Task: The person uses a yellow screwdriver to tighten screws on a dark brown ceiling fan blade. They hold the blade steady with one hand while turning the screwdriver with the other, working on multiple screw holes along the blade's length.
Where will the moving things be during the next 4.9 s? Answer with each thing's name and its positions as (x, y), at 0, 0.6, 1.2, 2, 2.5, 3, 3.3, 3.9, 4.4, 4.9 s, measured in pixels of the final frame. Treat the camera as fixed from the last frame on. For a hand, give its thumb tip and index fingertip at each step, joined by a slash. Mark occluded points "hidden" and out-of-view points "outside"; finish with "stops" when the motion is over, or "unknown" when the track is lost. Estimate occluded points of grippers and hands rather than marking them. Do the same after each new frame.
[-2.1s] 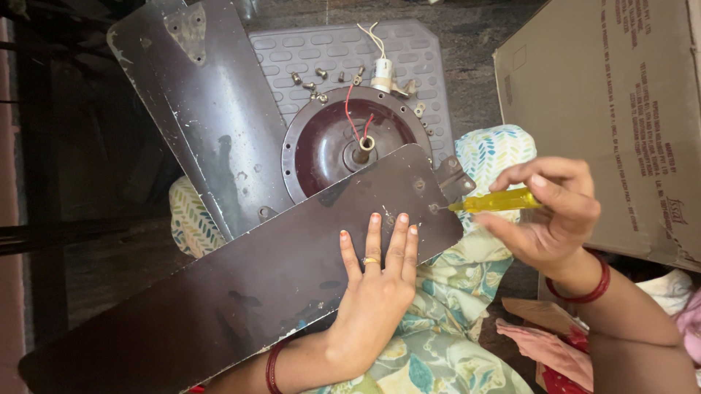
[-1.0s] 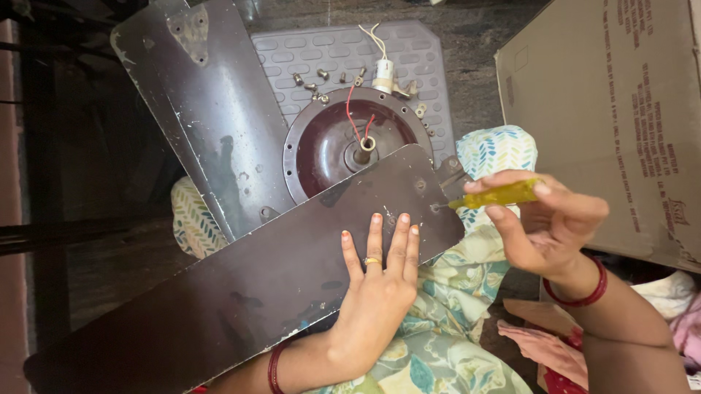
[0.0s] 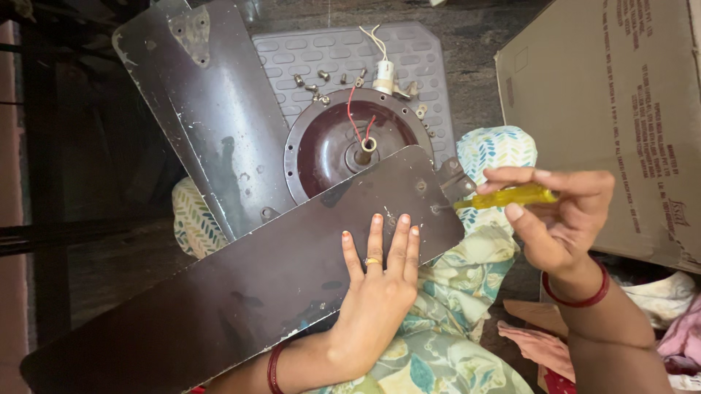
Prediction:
yellow screwdriver: (502, 198) (491, 201) (500, 197) (504, 203) (503, 198) (503, 200) (496, 199) (497, 196) (500, 197) (519, 195)
right hand: (511, 204)/(545, 178) (491, 205)/(535, 185) (482, 195)/(555, 182) (519, 207)/(537, 188) (508, 194)/(556, 184) (526, 206)/(551, 189) (494, 201)/(545, 183) (488, 209)/(543, 189) (511, 202)/(543, 179) (522, 197)/(578, 167)

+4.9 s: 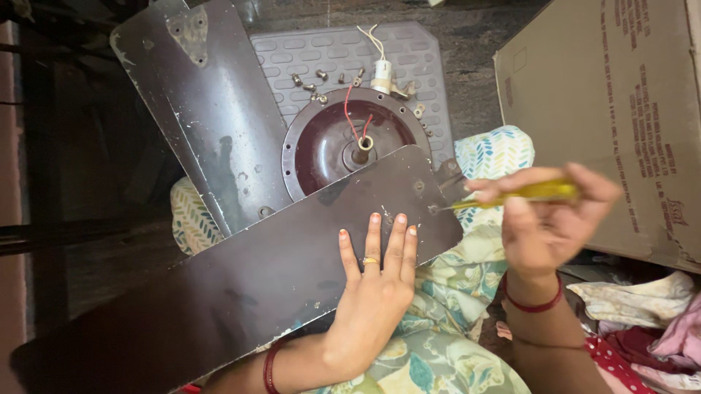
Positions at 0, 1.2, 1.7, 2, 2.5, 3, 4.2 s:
yellow screwdriver: (513, 196) (482, 240) (477, 247) (475, 250) (472, 252) (474, 261) (400, 225)
dark brown ceiling fan blade: (243, 285) (207, 258) (244, 241) (261, 259) (247, 254) (224, 257) (205, 263)
left hand: (393, 276)/(407, 227) (350, 289)/(376, 269) (340, 214)/(382, 202) (357, 214)/(376, 188) (369, 270)/(378, 224) (364, 255)/(369, 231) (363, 272)/(375, 230)
right hand: (516, 198)/(571, 168) (458, 254)/(439, 231) (450, 222)/(429, 228) (453, 209)/(442, 217) (447, 202)/(439, 208) (448, 207)/(442, 215) (387, 227)/(380, 210)

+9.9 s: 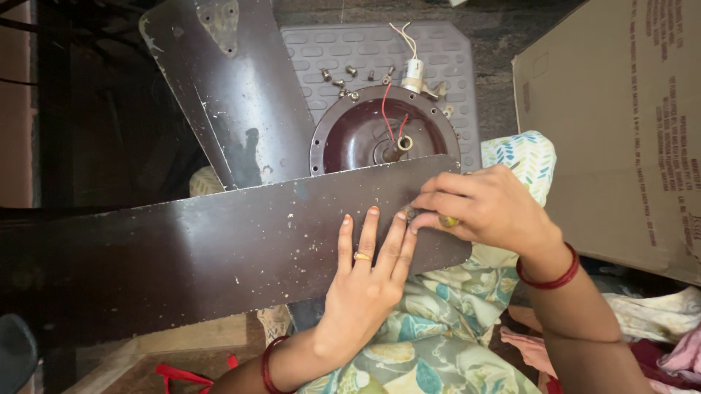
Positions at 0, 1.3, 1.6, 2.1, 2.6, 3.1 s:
right hand: (418, 225)/(422, 204) (418, 225)/(421, 204) (440, 224)/(412, 208) (423, 228)/(427, 200) (431, 225)/(417, 203) (431, 226)/(415, 206)

